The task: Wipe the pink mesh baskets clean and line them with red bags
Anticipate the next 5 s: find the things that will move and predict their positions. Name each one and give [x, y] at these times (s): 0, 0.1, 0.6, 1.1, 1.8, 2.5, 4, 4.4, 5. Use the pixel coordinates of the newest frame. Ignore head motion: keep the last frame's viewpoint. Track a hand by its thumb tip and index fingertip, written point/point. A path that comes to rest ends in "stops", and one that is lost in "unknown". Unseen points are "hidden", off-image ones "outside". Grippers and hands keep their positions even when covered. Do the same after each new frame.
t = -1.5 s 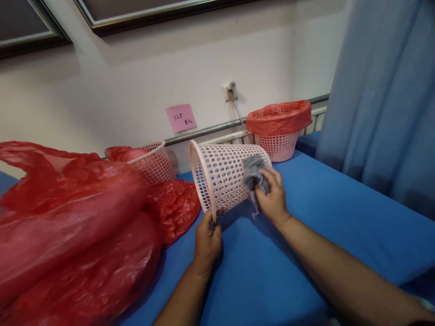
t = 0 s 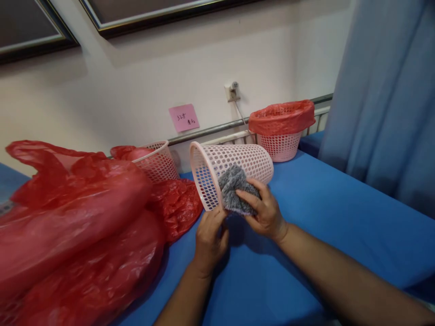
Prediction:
pink mesh basket: [230, 171] [230, 170] [230, 173] [225, 175] [217, 180] [229, 176] stops
grey cleaning cloth: [236, 189] [237, 187] [226, 198] [258, 174] [244, 184] [270, 169] [271, 168] [230, 189] [228, 196]
left hand: [223, 223]/[230, 209] [222, 223]/[230, 209] [215, 221]/[218, 217] [205, 214]/[202, 221] [190, 214]/[185, 194] [214, 217]/[211, 199] [214, 217]/[211, 200] [214, 220]/[213, 204] [215, 216]/[209, 211]
right hand: [245, 210]/[236, 194] [248, 205]/[239, 189] [241, 216]/[227, 201] [262, 183]/[262, 168] [251, 198]/[246, 181] [271, 175]/[274, 161] [266, 179]/[269, 164] [245, 205]/[232, 188] [240, 217]/[228, 196]

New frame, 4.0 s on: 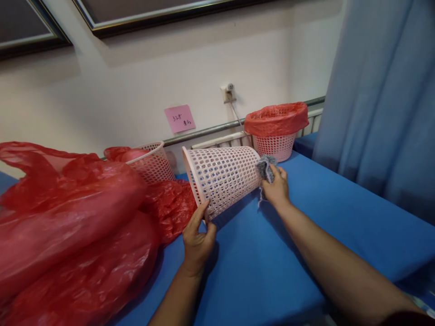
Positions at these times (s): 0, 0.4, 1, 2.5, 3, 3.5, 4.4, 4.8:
grey cleaning cloth: [266, 169] [225, 191] [222, 198] [236, 181] [220, 202] [267, 176] [228, 197] [252, 173]
left hand: [209, 219]/[207, 202] [209, 222]/[208, 206] [210, 218]/[204, 213] unknown
right hand: [261, 180]/[264, 165] [240, 207]/[227, 190] [235, 218]/[223, 198] [244, 200]/[236, 181] [231, 226]/[216, 208] [264, 176]/[267, 165] [236, 220]/[225, 198] [253, 186]/[255, 166]

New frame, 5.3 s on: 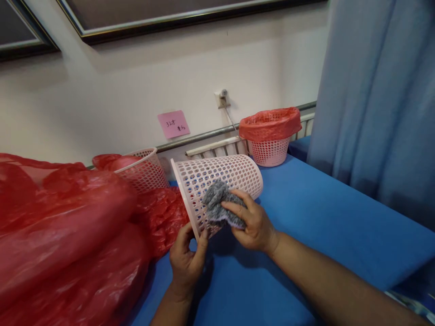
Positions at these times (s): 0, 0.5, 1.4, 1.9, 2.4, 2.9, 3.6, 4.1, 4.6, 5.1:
grey cleaning cloth: [222, 205] [217, 212] [252, 178] [217, 214] [257, 182] [256, 180] [256, 180] [217, 212] [254, 182] [255, 178]
left hand: [204, 232]/[201, 221] [211, 239]/[213, 229] [211, 240]/[214, 235] [216, 234]/[216, 225] [216, 235]/[219, 225] [220, 236]/[222, 228] [220, 235]/[224, 231] [214, 234]/[208, 220] [218, 233]/[217, 225] [215, 234]/[221, 222]
right hand: [235, 222]/[223, 202] [230, 237]/[216, 215] [251, 191]/[253, 173] [229, 242]/[213, 220] [254, 188]/[258, 173] [254, 188]/[256, 173] [253, 188]/[257, 173] [230, 237]/[217, 215] [254, 188]/[257, 175] [254, 187]/[258, 172]

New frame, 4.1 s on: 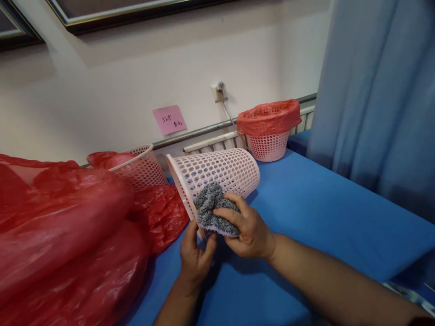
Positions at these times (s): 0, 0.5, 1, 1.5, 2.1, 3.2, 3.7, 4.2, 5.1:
pink mesh basket: [213, 183] [207, 185] [211, 184] [220, 182] [215, 179] [225, 179] [210, 185] [210, 184] [221, 180]
grey cleaning cloth: [214, 209] [253, 178] [254, 174] [220, 201] [220, 201] [247, 175] [224, 197] [224, 199] [219, 205]
left hand: [212, 231]/[206, 217] [216, 229]/[215, 221] [213, 231]/[219, 219] [215, 235]/[225, 225] [205, 222]/[203, 217] [203, 228]/[204, 228] [186, 219]/[188, 233] [188, 217]/[191, 220] [215, 234]/[217, 237]
right hand: [227, 234]/[214, 213] [252, 184]/[256, 170] [253, 183]/[257, 168] [232, 222]/[221, 202] [230, 224]/[219, 202] [250, 191]/[248, 169] [234, 219]/[223, 197] [233, 219]/[224, 198] [230, 226]/[219, 203]

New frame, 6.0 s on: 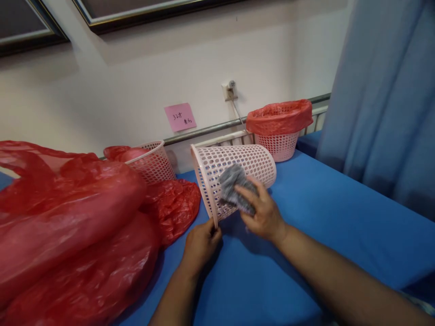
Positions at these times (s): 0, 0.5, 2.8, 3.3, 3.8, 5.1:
pink mesh basket: [231, 177] [231, 179] [225, 183] [223, 184] [222, 184] [217, 186]
grey cleaning cloth: [236, 187] [222, 209] hidden [245, 181] [230, 198] [264, 173]
right hand: [246, 206]/[240, 184] [235, 233]/[220, 209] unknown

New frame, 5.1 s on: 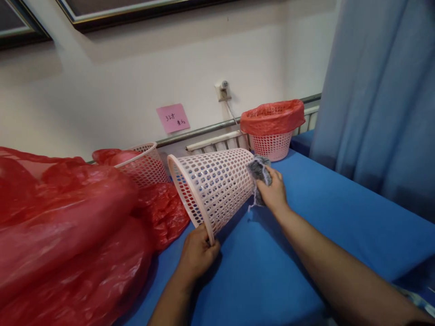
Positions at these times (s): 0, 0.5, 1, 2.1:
grey cleaning cloth: [259, 174] [221, 207] [221, 205] [222, 202]
left hand: [214, 244]/[221, 242] [213, 236]/[222, 223] [222, 236]/[222, 224] unknown
right hand: [257, 182]/[260, 168] [235, 227]/[223, 203] [234, 225]/[222, 204] [235, 225]/[225, 200]

